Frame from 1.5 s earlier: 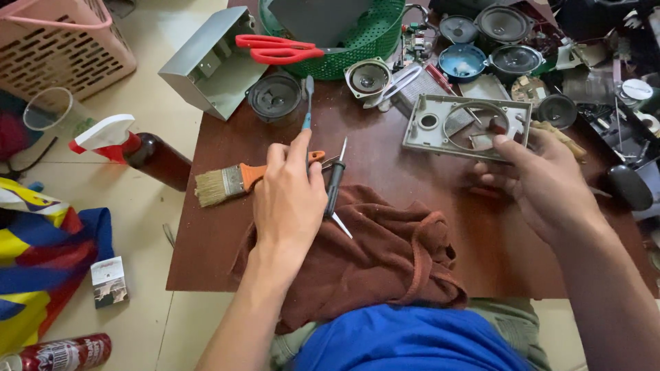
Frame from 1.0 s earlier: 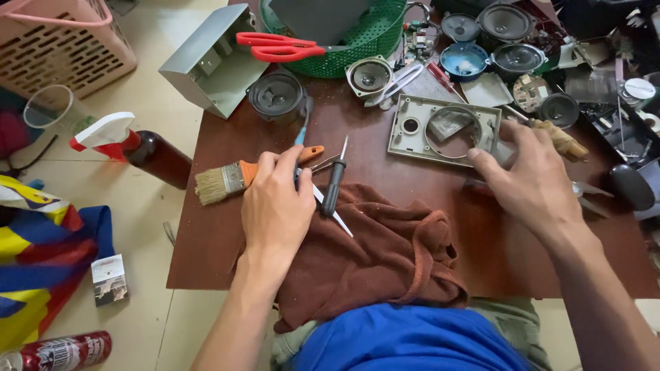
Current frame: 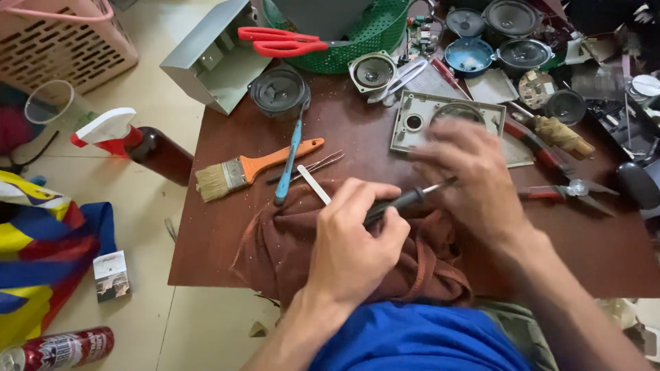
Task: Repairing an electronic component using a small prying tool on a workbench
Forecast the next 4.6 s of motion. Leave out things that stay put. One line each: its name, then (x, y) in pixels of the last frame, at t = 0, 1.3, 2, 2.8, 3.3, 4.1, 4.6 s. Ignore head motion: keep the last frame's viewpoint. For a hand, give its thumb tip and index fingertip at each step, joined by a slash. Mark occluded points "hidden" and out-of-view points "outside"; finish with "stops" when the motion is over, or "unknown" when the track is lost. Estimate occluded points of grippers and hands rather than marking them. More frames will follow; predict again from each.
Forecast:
gray plastic speaker faceplate: (448, 125) (437, 142) (437, 141) (436, 139) (434, 144) (437, 138) (436, 139)
black-handled screwdriver: (402, 201) (406, 195) (409, 190) (410, 190) (412, 183) (404, 194) (399, 195)
left hand: (390, 212)/(396, 195) (418, 190)/(419, 166) (425, 178)/(424, 161) (424, 177)/(426, 163) (428, 169)/(428, 152) (419, 177)/(419, 163) (412, 181)/(414, 167)
right hand: (415, 168)/(412, 150) (414, 171)/(449, 112) (420, 174)/(449, 112) (422, 173)/(449, 110) (422, 172)/(446, 115) (418, 171)/(448, 109) (417, 171)/(448, 109)

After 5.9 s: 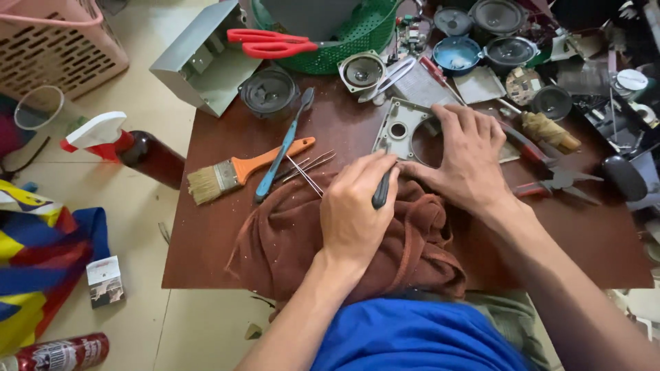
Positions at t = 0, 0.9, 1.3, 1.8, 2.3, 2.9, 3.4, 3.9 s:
black-handled screwdriver: (384, 183) (374, 183) (373, 180) (372, 178) (363, 171) (375, 173) (373, 175) (384, 182)
left hand: (397, 170)/(397, 157) (389, 174)/(389, 157) (385, 166)/(385, 151) (391, 164)/(388, 152) (379, 158)/(373, 148) (395, 162)/(388, 151) (392, 160)/(387, 147) (396, 169)/(394, 154)

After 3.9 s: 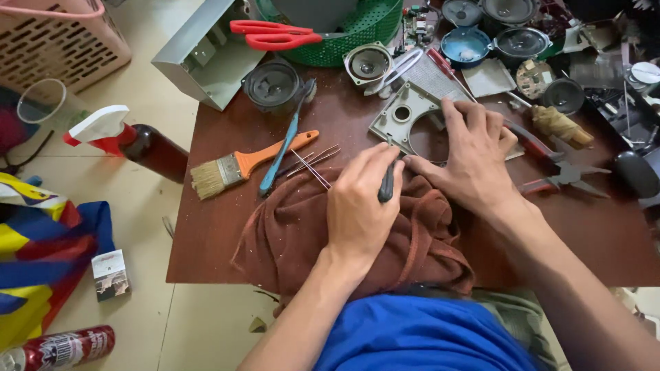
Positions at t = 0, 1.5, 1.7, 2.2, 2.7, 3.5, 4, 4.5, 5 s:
gray plastic speaker faceplate: (425, 131) (415, 147) (415, 149) (416, 147) (417, 148) (422, 146) (437, 147) stops
black-handled screwdriver: (389, 179) (378, 184) (376, 186) (376, 195) (374, 191) (335, 169) (332, 171) (343, 164) (343, 164)
flat metal prying tool: (312, 171) (312, 171) (312, 171) (312, 171) (312, 171) (312, 171) (312, 171) (312, 171) (315, 151)
brown cloth: (352, 238) (352, 238) (352, 238) (352, 238) (352, 238) (352, 238) (342, 249) stops
metal tweezers: (316, 160) (316, 160) (316, 160) (316, 160) (316, 160) (316, 160) (322, 154) (328, 147) (319, 143)
left hand: (401, 165)/(399, 150) (400, 167)/(400, 153) (398, 171)/(400, 156) (401, 177)/(399, 163) (395, 179)/(394, 167) (375, 153)/(366, 144) (333, 151)/(334, 158) (322, 157)/(320, 151) (313, 186)/(308, 179)
right hand: (409, 164)/(447, 101) (397, 173)/(415, 115) (394, 171)/(414, 115) (398, 174)/(417, 112) (394, 187)/(415, 115) (392, 181)/(420, 116) (349, 210)/(348, 187) (354, 204)/(352, 184) (358, 199)/(358, 186)

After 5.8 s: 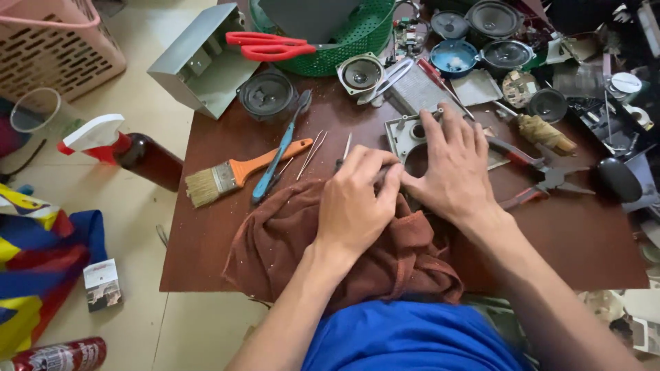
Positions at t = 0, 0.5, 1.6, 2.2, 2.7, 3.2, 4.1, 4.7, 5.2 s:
flat metal prying tool: (379, 177) (353, 148) (361, 142) (363, 144) (360, 137) (354, 129) (354, 126) (357, 130) (358, 130)
left hand: (398, 170)/(397, 166) (372, 135)/(374, 136) (387, 139)/(379, 138) (389, 142)/(383, 145) (385, 137)/(378, 138) (380, 133)/(376, 135) (381, 136)/(378, 138) (383, 136)/(379, 139) (387, 137)/(383, 139)
right hand: (396, 173)/(425, 113) (386, 164)/(423, 108) stops

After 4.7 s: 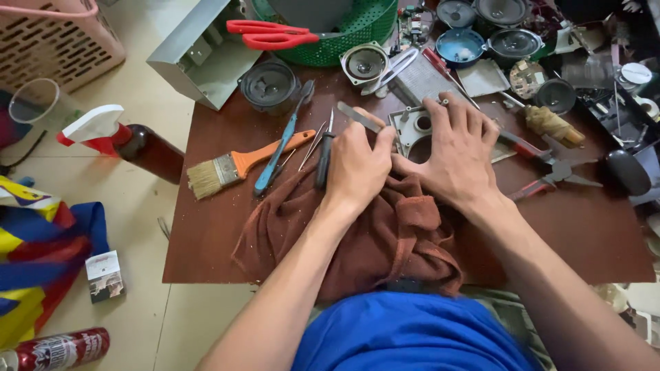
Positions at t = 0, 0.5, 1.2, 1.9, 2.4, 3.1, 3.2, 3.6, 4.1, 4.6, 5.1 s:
left hand: (387, 127)/(383, 130) (391, 128)/(387, 130) (391, 121)/(384, 123) (391, 123)/(385, 125) (392, 123)/(385, 126) (391, 127)/(387, 129) (394, 132)/(389, 133) (393, 128)/(389, 131) (401, 134)/(390, 131) (392, 128)/(386, 128) (391, 128)/(386, 129)

